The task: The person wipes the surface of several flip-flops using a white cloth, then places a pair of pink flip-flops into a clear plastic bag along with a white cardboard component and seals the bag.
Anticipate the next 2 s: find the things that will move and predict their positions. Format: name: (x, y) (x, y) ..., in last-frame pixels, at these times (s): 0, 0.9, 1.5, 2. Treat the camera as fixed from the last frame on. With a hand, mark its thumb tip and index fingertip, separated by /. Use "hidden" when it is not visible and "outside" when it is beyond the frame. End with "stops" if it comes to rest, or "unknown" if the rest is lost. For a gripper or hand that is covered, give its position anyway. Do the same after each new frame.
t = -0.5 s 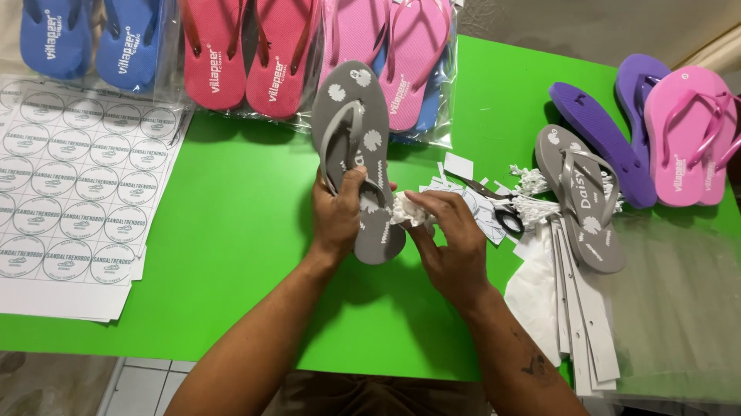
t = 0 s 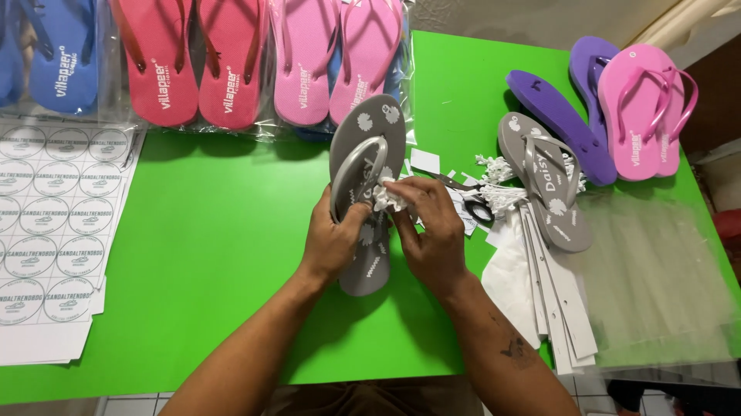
gray daisy-print flip-flop: (366, 194) (403, 224) (385, 239) (326, 226)
crumpled white cloth: (388, 196) (484, 161) stops
left hand: (370, 203)/(366, 191) (401, 215)/(423, 221) (403, 219)/(394, 208) (315, 169)/(306, 152)
right hand: (394, 203)/(389, 183) (461, 166)/(445, 162) (416, 178)/(405, 180) (404, 188)/(394, 184)

